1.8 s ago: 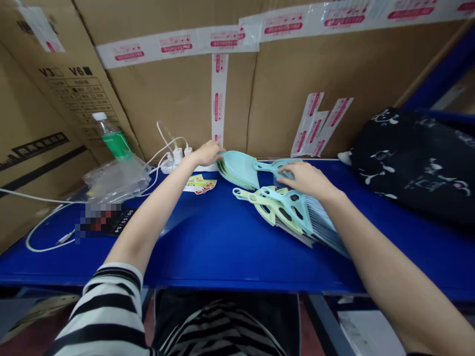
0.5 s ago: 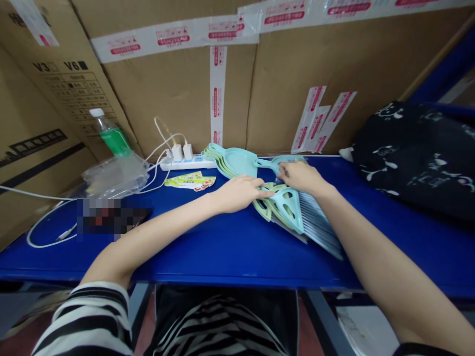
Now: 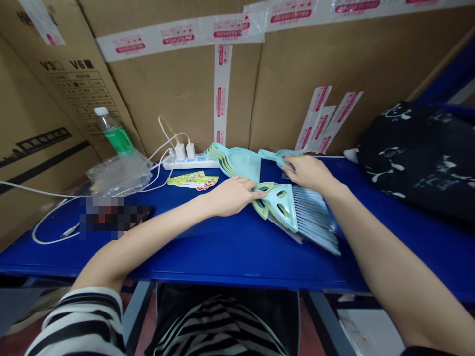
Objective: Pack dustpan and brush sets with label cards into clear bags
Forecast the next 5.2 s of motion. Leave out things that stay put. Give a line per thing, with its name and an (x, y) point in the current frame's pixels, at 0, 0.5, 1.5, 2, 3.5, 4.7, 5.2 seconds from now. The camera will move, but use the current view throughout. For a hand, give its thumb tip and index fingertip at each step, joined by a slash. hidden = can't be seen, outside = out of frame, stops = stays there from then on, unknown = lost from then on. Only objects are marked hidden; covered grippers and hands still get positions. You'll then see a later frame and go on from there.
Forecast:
light blue dustpan: (288, 159) (236, 178) (205, 226) (214, 228) (215, 228) (219, 233) (214, 222)
light blue hand brush: (286, 157) (232, 175) (200, 216) (209, 219) (209, 219) (214, 224) (209, 214)
clear plastic bag: (292, 159) (242, 176) (202, 228) (213, 230) (213, 230) (218, 234) (213, 223)
yellow label card: hidden (252, 166) (220, 218) (230, 220) (232, 220) (236, 224) (231, 211)
light blue hand brush: (290, 206) (307, 202) (300, 229) (282, 196) (290, 193) (304, 201) (310, 208)
bunch of green hand brushes: (267, 207) (268, 208) (271, 211) (259, 199) (270, 206) (275, 208) (273, 202)
left hand: (250, 198)/(263, 195) (215, 200)/(207, 175) (180, 218)/(192, 200) (185, 226)/(204, 205) (185, 228)/(204, 205) (190, 230)/(208, 201) (188, 221)/(204, 190)
right hand: (282, 169)/(284, 174) (238, 202)/(240, 206) (264, 198)/(259, 198) (240, 202)/(238, 188) (256, 187)/(243, 185) (245, 188)/(247, 180) (226, 240)/(229, 225)

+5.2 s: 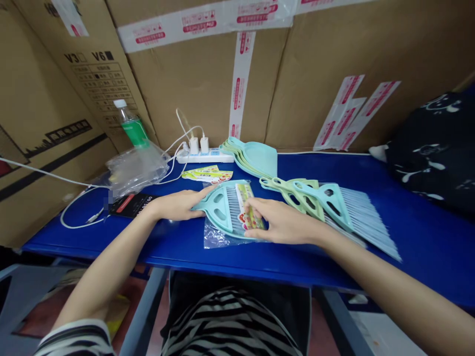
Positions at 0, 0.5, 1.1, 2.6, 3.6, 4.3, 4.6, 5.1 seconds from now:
light blue dustpan: (232, 215) (230, 216) (234, 213) (233, 216) (232, 232) (231, 201) (234, 191) (241, 179)
light blue hand brush: (226, 207) (226, 208) (226, 205) (226, 208) (227, 220) (223, 194) (228, 184) (236, 170)
clear plastic bag: (231, 216) (231, 217) (240, 214) (240, 217) (240, 231) (237, 203) (233, 192) (146, 145)
yellow label card: (249, 205) (248, 204) (248, 203) (253, 204) (219, 177) (212, 176) stops
left hand: (205, 213)/(221, 183) (203, 213)/(219, 185) (203, 212)/(219, 188) (201, 216)/(218, 187) (197, 219)/(222, 198) (195, 197)/(215, 175) (202, 192)/(216, 174) (119, 138)/(136, 129)
right hand: (244, 233)/(246, 219) (250, 237)/(252, 238) (287, 228)/(287, 235) (261, 202)/(246, 196) (228, 172)/(219, 174) (241, 186)/(239, 175) (241, 185)/(239, 173) (250, 175)/(248, 164)

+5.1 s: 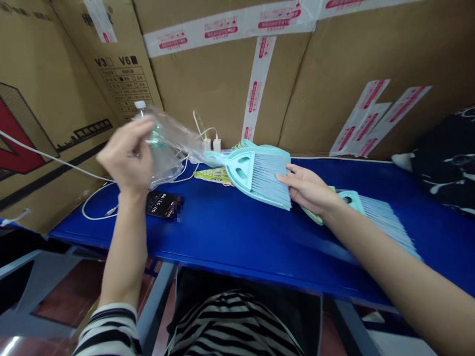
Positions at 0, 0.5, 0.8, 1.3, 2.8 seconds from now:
light blue dustpan: (255, 181) (244, 210) (248, 215) (248, 205) (290, 159)
light blue hand brush: (251, 171) (237, 202) (243, 207) (243, 207) (367, 203)
clear plastic bag: (169, 143) (154, 165) (154, 164) stops
left hand: (145, 136)/(159, 129) (144, 180)/(148, 180) (147, 172)/(144, 172) (195, 187)/(200, 178) (263, 153)/(264, 148)
right hand: (266, 177)/(262, 166) (251, 199)/(246, 181) (263, 204)/(256, 180) (233, 229)/(236, 226) (349, 204)/(363, 223)

